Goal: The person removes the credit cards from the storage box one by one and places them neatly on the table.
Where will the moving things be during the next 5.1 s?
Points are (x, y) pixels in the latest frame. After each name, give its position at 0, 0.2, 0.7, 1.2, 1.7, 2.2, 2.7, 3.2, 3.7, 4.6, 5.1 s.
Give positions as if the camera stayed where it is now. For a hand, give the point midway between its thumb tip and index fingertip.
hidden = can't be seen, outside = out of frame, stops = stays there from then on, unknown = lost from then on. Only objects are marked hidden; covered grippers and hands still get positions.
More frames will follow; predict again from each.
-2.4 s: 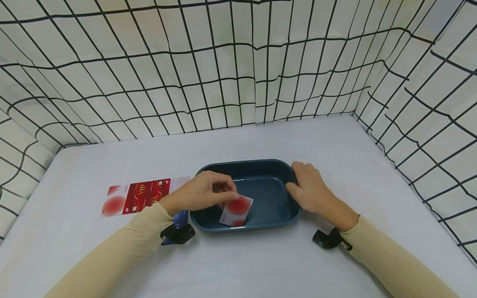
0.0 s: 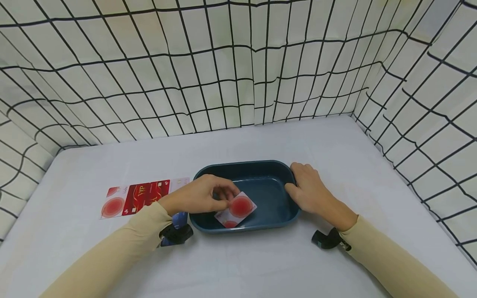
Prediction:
white card with red circles: (236, 210) (236, 206) (230, 198) (209, 198) (185, 206) (167, 212) (162, 219) (157, 224) (143, 225) (121, 230) (122, 232)
left hand: (226, 200) (224, 196) (216, 187) (194, 187) (169, 194) (153, 200) (148, 207) (142, 212) (129, 214) (106, 220) (108, 220)

